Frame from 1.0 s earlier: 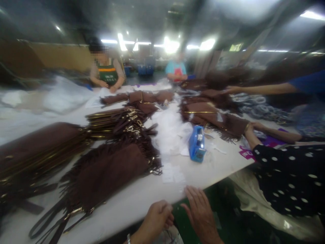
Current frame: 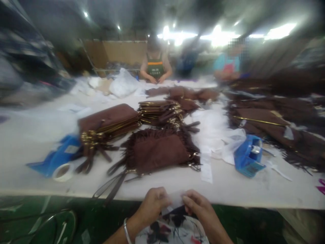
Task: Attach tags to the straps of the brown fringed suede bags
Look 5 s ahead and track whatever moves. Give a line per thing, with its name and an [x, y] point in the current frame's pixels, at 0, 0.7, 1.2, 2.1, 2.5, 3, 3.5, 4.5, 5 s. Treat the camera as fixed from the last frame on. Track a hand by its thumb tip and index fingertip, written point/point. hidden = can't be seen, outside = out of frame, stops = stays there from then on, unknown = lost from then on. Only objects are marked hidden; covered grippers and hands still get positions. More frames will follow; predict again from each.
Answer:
translucent white strip: [174, 201] [140, 201] [126, 207] [121, 203] [122, 203] [118, 205] [115, 204] [120, 197] [124, 191]
left hand: [171, 202]/[168, 205] [137, 198]/[131, 210] [127, 205]/[123, 211] [121, 210]/[116, 213] [122, 206]/[117, 211] [117, 203]/[115, 211] [114, 200]/[110, 209] [119, 197]/[115, 207] [121, 193]/[127, 198]
right hand: [184, 196]/[183, 200] [146, 191]/[148, 199] [132, 194]/[136, 199] [124, 201]/[128, 203] [124, 203]/[127, 208] [130, 192]/[129, 194] [134, 181]/[129, 180] [136, 181]/[131, 185] [135, 182]/[129, 186]

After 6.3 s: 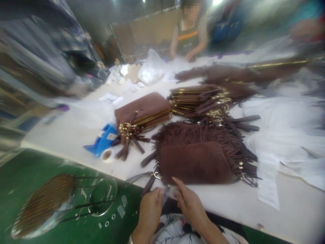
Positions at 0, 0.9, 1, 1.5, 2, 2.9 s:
brown fringed suede bag: [194, 163] [188, 171] stops
translucent white strip: [168, 195] [158, 206] [159, 206] [162, 209] stops
left hand: [161, 190]/[165, 196] [156, 201]/[156, 207] [155, 199]/[158, 205] [158, 196]/[160, 199] [158, 196]/[160, 201] [158, 204]/[164, 206]
right hand: [178, 191]/[173, 180] [171, 204]/[167, 198] [171, 204]/[166, 198] [163, 201]/[162, 201] [165, 198]/[163, 206] [162, 205]/[162, 209]

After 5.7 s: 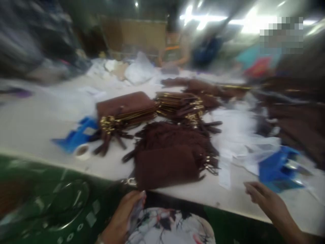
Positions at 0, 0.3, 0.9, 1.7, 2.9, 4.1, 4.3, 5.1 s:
translucent white strip: hidden [131, 215] [131, 215] [135, 212] [134, 206] [137, 212] stops
right hand: [242, 184]/[241, 187] [150, 199]/[148, 204] [143, 196]/[139, 202] [143, 199]/[136, 197] [142, 194]/[139, 194] [145, 197]/[141, 194] [144, 197]/[143, 198] [136, 206]/[138, 202]

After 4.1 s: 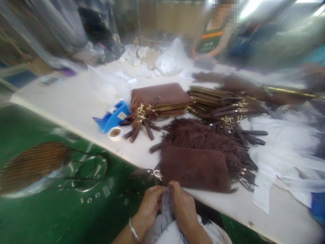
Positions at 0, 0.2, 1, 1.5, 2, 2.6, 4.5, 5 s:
translucent white strip: [167, 203] [168, 205] [168, 205] [168, 206] [168, 207] [167, 206] [167, 211] [159, 209]
left hand: [166, 189]/[166, 192] [168, 189]/[167, 192] [167, 191]/[168, 193] [167, 193]/[167, 194] [166, 194]/[167, 196] [166, 192]/[166, 196] [170, 202]/[172, 200] [169, 196]/[170, 185]
right hand: [174, 191]/[170, 187] [173, 191]/[171, 191] [168, 198]/[167, 194] [168, 200]/[167, 195] [168, 200]/[167, 195] [168, 199]/[165, 191] [168, 206]/[168, 209] [164, 209]/[165, 196]

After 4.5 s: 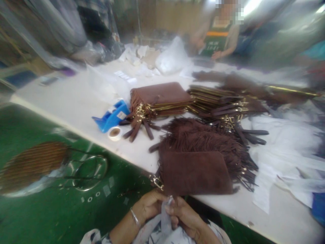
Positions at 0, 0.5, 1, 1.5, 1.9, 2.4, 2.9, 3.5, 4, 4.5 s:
translucent white strip: [166, 211] [158, 208] [161, 206] [162, 207] [162, 205] [162, 206] [154, 204] stops
left hand: [169, 201]/[171, 199] [168, 195]/[169, 184] [167, 193]/[164, 185] [164, 192]/[162, 183] [167, 193]/[166, 184] [166, 196]/[166, 193] [153, 217]/[150, 228] [150, 218]/[149, 226] [146, 215]/[144, 224] [151, 214]/[147, 215]
right hand: [168, 206]/[167, 209] [164, 209]/[164, 195] [169, 190]/[166, 192] [169, 191]/[166, 192] [187, 182]/[184, 177] stops

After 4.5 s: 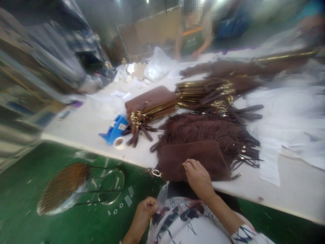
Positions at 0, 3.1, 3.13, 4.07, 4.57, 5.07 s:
brown fringed suede bag: [193, 161] [196, 146] stops
translucent white strip: [270, 165] [279, 172] [278, 171] [181, 178] [129, 181] [124, 174]
right hand: [188, 168]/[183, 165] [309, 177]/[296, 182] [304, 177]/[293, 184] [188, 174]/[193, 184] [135, 150]/[132, 151] [115, 147]/[113, 140]

